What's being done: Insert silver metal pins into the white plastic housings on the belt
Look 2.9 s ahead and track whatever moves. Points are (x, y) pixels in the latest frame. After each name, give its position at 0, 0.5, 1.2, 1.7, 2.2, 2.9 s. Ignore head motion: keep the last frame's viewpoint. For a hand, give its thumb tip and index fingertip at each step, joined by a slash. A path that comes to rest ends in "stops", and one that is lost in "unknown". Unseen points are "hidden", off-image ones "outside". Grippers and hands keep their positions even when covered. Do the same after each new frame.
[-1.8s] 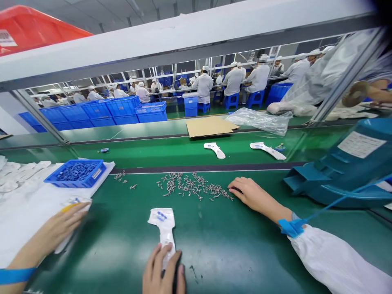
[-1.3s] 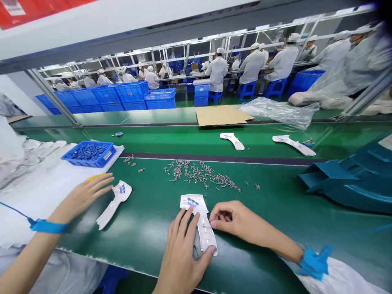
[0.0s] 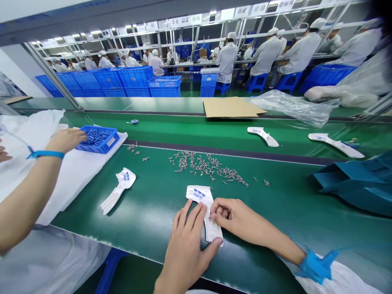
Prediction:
white plastic housing with blue buttons: (207, 209) (207, 208) (229, 139) (248, 135) stops
white plastic housing with blue buttons: (119, 189) (119, 189) (120, 185) (154, 192) (206, 204) (202, 207)
left hand: (214, 239)/(207, 207) (212, 237)/(206, 207) (132, 196)/(128, 188) unknown
right hand: (212, 215)/(213, 220) (211, 214)/(215, 212) (229, 146)/(231, 146) (251, 169)/(247, 166) (248, 184)/(243, 188) (206, 222)/(208, 228)

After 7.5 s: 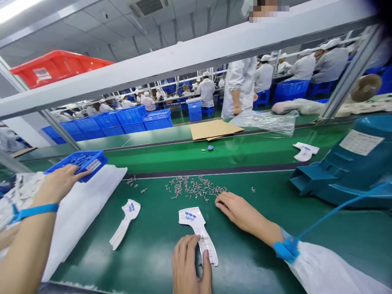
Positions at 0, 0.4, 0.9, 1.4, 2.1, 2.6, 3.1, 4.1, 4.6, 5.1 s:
white plastic housing with blue buttons: (198, 229) (196, 228) (195, 229) (199, 232) (200, 231) (199, 232) (196, 223) (217, 152) stops
white plastic housing with blue buttons: (126, 220) (126, 220) (126, 220) (126, 220) (126, 220) (126, 220) (126, 220) (126, 220) (163, 227) (210, 236)
left hand: (204, 252)/(200, 238) (203, 264)/(211, 260) (197, 259)/(203, 261) (210, 261)/(200, 236) (212, 261)/(201, 238) (209, 258)/(200, 238) unknown
right hand: (218, 205)/(217, 210) (205, 257)/(207, 258) (199, 250)/(201, 255) (204, 238)/(210, 246) (204, 237)/(209, 244) (205, 239)/(209, 234) (202, 238)/(204, 222) (242, 173)/(238, 171) (250, 188)/(247, 188) (242, 185)/(240, 189)

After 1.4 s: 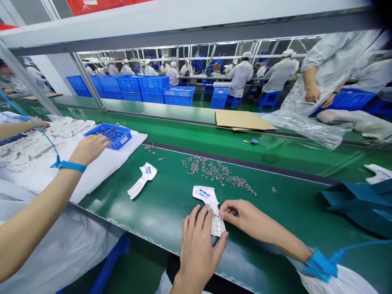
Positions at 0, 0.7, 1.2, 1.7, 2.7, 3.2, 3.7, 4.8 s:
white plastic housing with blue buttons: (211, 207) (212, 207) (211, 207) (211, 199) (251, 139) stops
white plastic housing with blue buttons: (143, 180) (143, 180) (143, 180) (143, 180) (143, 180) (177, 194) (222, 214) (231, 223)
right hand: (219, 213)/(222, 221) (218, 212)/(221, 219) (218, 214)/(223, 211) (215, 212)/(218, 201) (267, 169)/(262, 166) (274, 185)/(269, 184) (272, 179)/(264, 182) (260, 185)/(256, 184)

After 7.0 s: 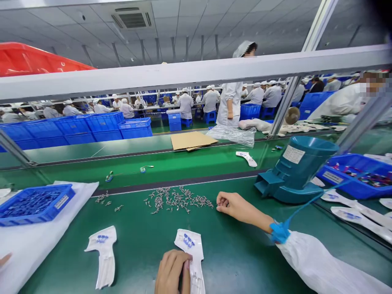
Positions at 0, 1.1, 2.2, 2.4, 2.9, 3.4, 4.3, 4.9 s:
white plastic housing with blue buttons: hidden (198, 267) (193, 264) (192, 268) (191, 269) (190, 268) (190, 263) (186, 262)
right hand: (217, 208)/(219, 207) (213, 199)/(213, 203) (192, 262)/(194, 270) (195, 262)/(199, 272) (198, 273)/(204, 285) (198, 271)/(202, 280) (219, 201)/(216, 202) (198, 275)/(199, 283)

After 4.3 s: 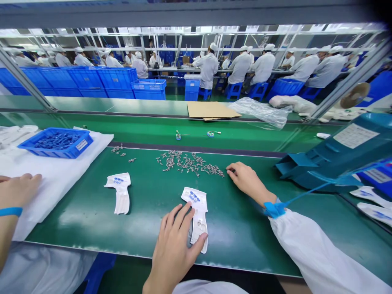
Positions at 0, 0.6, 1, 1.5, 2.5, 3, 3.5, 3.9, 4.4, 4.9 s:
white plastic housing with blue buttons: (198, 214) (198, 212) (198, 215) (196, 214) (195, 136) (213, 127) stops
white plastic housing with blue buttons: (121, 191) (121, 191) (121, 191) (121, 191) (119, 189) (150, 195) (185, 201) (185, 216) stops
left hand: (199, 234)/(196, 212) (201, 233)/(207, 234) (203, 239)/(200, 217) (204, 241)/(200, 214) (134, 206)/(131, 195) unknown
right hand: (230, 171)/(226, 172) (204, 224)/(203, 230) (205, 223)/(207, 232) (204, 221)/(207, 223) (196, 141)/(196, 141) (195, 154)/(192, 152) (204, 154)/(205, 157) (213, 172)/(213, 178) (218, 172)/(215, 175) (213, 178)/(209, 179)

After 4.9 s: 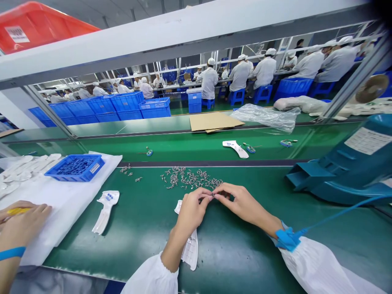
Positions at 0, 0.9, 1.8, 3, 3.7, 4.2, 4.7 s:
white plastic housing with blue buttons: (190, 241) (190, 241) (190, 241) hidden hidden (192, 223) (204, 229)
right hand: (216, 196)/(213, 197) (219, 200)/(217, 202) (221, 196)/(222, 199) outside unknown

